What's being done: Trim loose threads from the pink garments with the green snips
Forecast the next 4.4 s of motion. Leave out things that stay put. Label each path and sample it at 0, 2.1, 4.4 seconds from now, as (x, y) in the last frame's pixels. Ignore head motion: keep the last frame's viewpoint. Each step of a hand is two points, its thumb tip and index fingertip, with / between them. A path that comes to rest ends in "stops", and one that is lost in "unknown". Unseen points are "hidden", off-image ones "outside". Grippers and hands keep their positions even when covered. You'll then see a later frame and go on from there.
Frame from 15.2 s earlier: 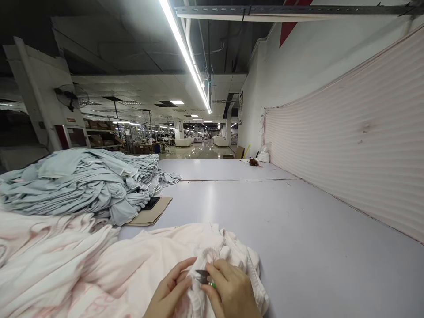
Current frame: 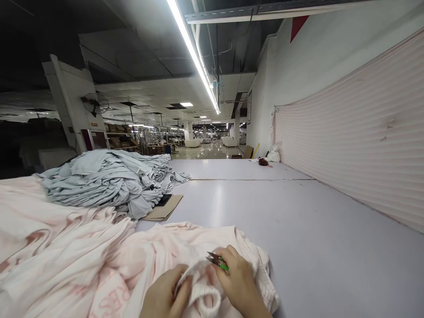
green thread snips: (218, 261) outside (246, 242)
pale pink printed garment: (192, 274) (181, 284) (207, 260)
left hand: (191, 279)/(190, 284) (187, 274)/(178, 269) (233, 272)/(237, 264)
right hand: (222, 269)/(214, 263) (195, 307)/(194, 311) (242, 248)/(242, 245)

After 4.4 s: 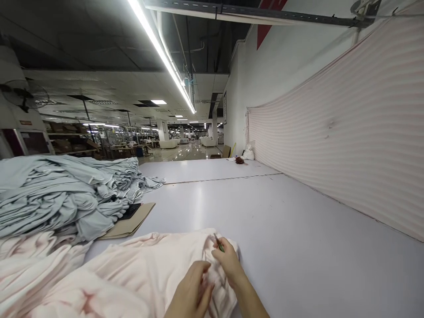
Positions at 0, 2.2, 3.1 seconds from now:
green thread snips: (219, 245) (210, 260) (186, 282)
pale pink printed garment: (176, 276) (164, 288) (159, 287)
left hand: (205, 282)/(209, 271) (171, 277)/(171, 280) (159, 301)/(161, 280)
right hand: (215, 253)/(215, 249) (204, 264)/(205, 245) (185, 285)/(177, 283)

